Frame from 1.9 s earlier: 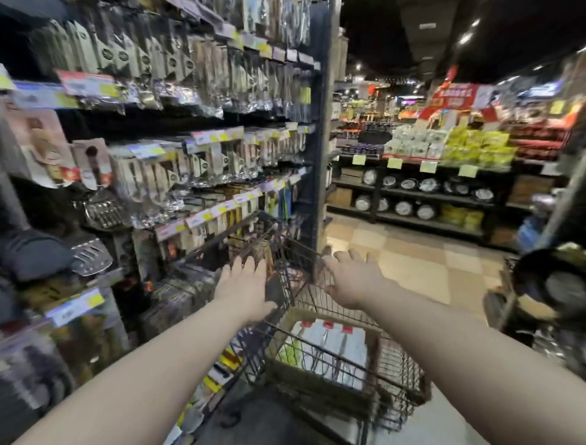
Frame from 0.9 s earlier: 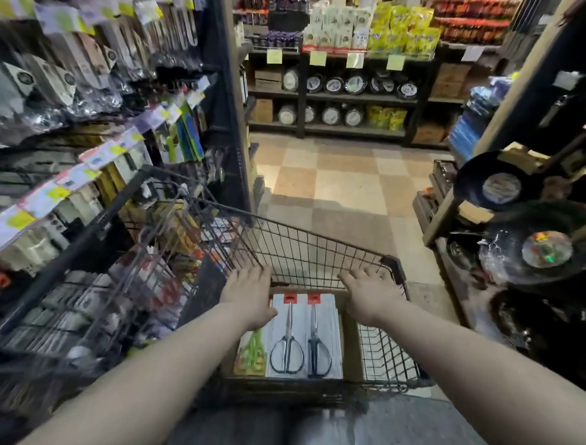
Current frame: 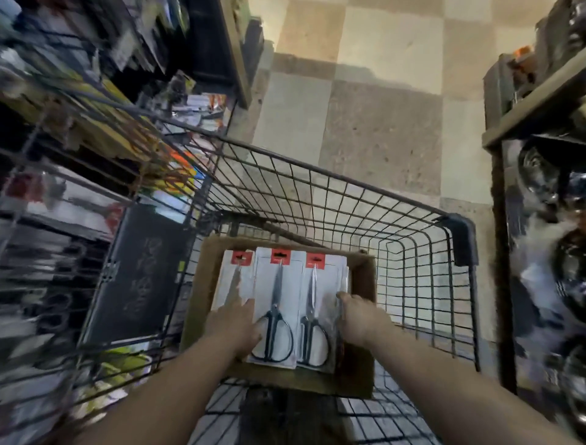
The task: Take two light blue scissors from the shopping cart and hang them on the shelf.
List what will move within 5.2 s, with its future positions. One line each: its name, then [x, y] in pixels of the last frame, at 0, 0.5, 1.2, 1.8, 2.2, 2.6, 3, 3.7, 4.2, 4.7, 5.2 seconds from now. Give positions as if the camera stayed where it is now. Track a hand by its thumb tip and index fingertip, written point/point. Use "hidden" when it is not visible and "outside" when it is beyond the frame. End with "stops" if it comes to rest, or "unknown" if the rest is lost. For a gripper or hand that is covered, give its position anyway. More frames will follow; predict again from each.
dark gray scissors pack: [277, 307] [276, 306] [262, 304] [165, 307] outside hidden hidden hidden hidden hidden hidden
dark gray scissors pack: [317, 312] [319, 309] [314, 304] [276, 254] [85, 268] hidden hidden hidden hidden hidden hidden
left hand: [266, 322]/[254, 301] [267, 310]/[256, 299] [240, 305]/[246, 302] [127, 316]/[142, 308] outside unknown
right hand: [336, 317]/[338, 292] [331, 305]/[344, 295] [330, 298]/[329, 291] [299, 229]/[293, 227] [85, 198]/[95, 195] unknown

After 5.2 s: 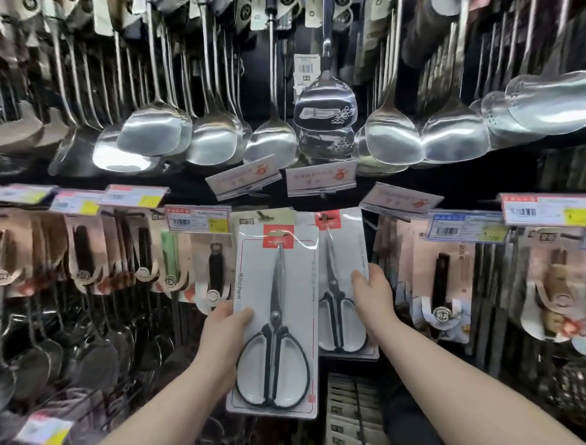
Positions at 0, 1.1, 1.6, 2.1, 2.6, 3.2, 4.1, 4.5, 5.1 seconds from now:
dark gray scissors pack: [276, 319] [299, 315] [326, 296] [328, 292] [329, 280] [329, 274] [320, 277] [320, 277] hidden
dark gray scissors pack: [340, 283] [346, 267] hidden hidden hidden hidden hidden hidden hidden
left hand: [250, 316]/[259, 300] [273, 312]/[286, 297] [301, 295]/[311, 285] [302, 289]/[311, 281] [305, 282]/[299, 272] [338, 309]/[313, 271] [344, 391]/[332, 318] outside/[412, 399] unknown
right hand: [356, 271]/[351, 266] [336, 283]/[330, 292] [349, 288]/[345, 281] [348, 285]/[345, 279] [349, 275]/[348, 272] [349, 277]/[355, 269] [380, 384]/[392, 338] outside unknown

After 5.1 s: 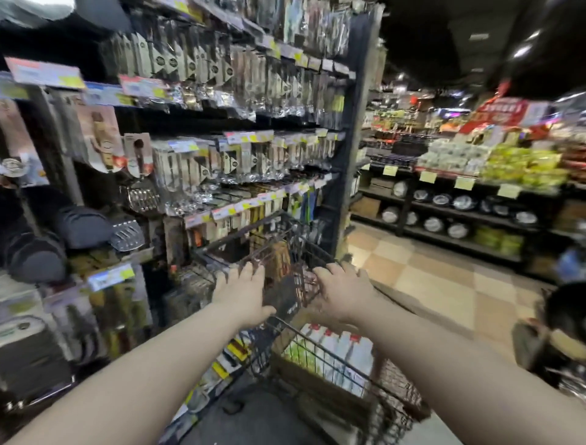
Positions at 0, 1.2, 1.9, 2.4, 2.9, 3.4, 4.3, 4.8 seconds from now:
light blue scissors pack: [358, 365] [358, 365] [358, 365] [349, 360] [343, 357] [324, 348] [319, 316] [302, 279]
light blue scissors pack: hidden hidden hidden hidden [368, 350] [352, 359] [353, 319] [341, 276]
left hand: [277, 304]/[262, 259] [338, 303]/[337, 283] [336, 338]/[331, 333] [341, 350]/[336, 344] [337, 345]/[334, 347] [319, 338]/[318, 340] [313, 309]/[313, 309] [297, 273]/[293, 275]
right hand: [311, 296]/[314, 265] [370, 306]/[375, 296] [365, 345]/[367, 344] [359, 360]/[366, 362] [357, 353]/[355, 355] [363, 359]/[370, 362] [363, 312]/[361, 316] [350, 265]/[349, 268]

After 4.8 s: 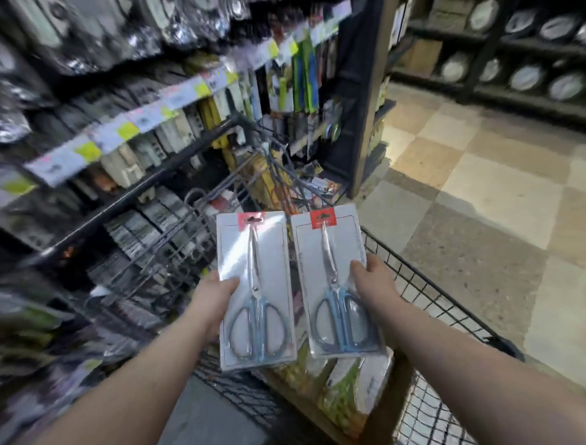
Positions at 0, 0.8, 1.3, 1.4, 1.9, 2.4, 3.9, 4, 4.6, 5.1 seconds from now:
light blue scissors pack: [255, 290] outside hidden hidden hidden hidden hidden hidden hidden hidden
light blue scissors pack: [335, 281] outside hidden hidden hidden hidden hidden hidden hidden hidden
left hand: [243, 279]/[241, 276] outside unknown
right hand: [356, 261]/[355, 257] outside unknown

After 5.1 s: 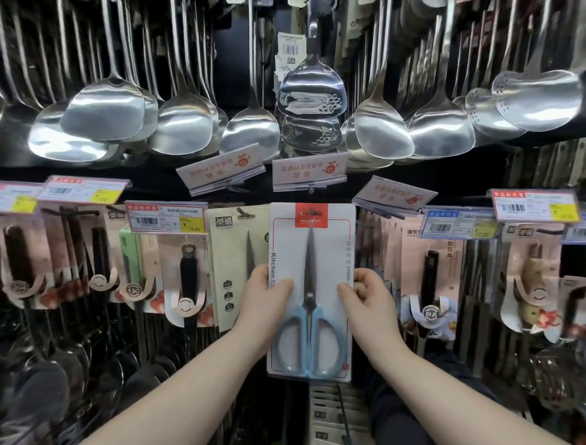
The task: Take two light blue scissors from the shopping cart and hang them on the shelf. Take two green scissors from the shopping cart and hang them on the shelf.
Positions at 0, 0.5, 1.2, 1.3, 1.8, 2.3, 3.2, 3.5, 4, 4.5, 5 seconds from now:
light blue scissors pack: [310, 292] [315, 287] [312, 274] stops
left hand: [289, 281]/[289, 273] [313, 299]/[308, 247] [298, 275]/[309, 243] [297, 274]/[306, 243] [307, 307]/[310, 259] [323, 354]/[304, 289] outside unknown
right hand: [339, 284]/[340, 278] [339, 276]/[338, 271] [332, 268]/[333, 268] [331, 267]/[332, 269] [340, 275]/[346, 260] [346, 337]/[347, 293] outside unknown

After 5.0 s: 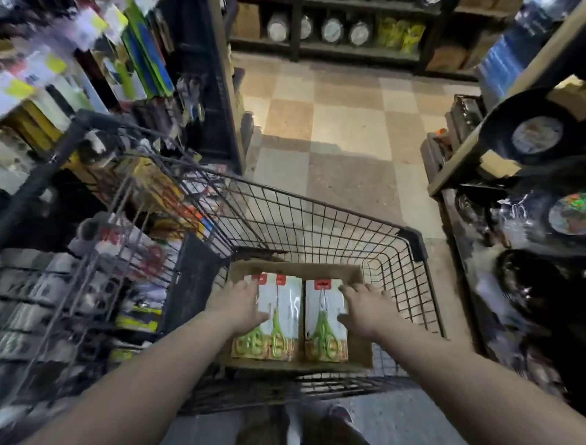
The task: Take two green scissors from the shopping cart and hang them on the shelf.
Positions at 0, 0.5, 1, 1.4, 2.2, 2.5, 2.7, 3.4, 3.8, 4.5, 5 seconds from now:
green scissors pack: [254, 317] [254, 317] [256, 315] [257, 316] [274, 317] [265, 298] [251, 286] [17, 396] hidden hidden hidden
green scissors pack: [325, 320] [325, 320] [325, 318] [326, 319] [323, 315] [320, 288] [308, 265] [130, 284] hidden hidden hidden
left hand: [270, 310]/[258, 275] [274, 326]/[259, 296] [269, 317]/[245, 306] [267, 314]/[248, 313] [263, 309]/[261, 307] [253, 291]/[252, 288] [239, 279]/[239, 277] outside unknown
right hand: [336, 313]/[340, 282] [331, 314]/[335, 295] [329, 319]/[335, 298] [330, 314]/[344, 296] [332, 306]/[329, 302] [328, 275]/[326, 271] [320, 255]/[315, 248] [131, 261]/[107, 248] unknown

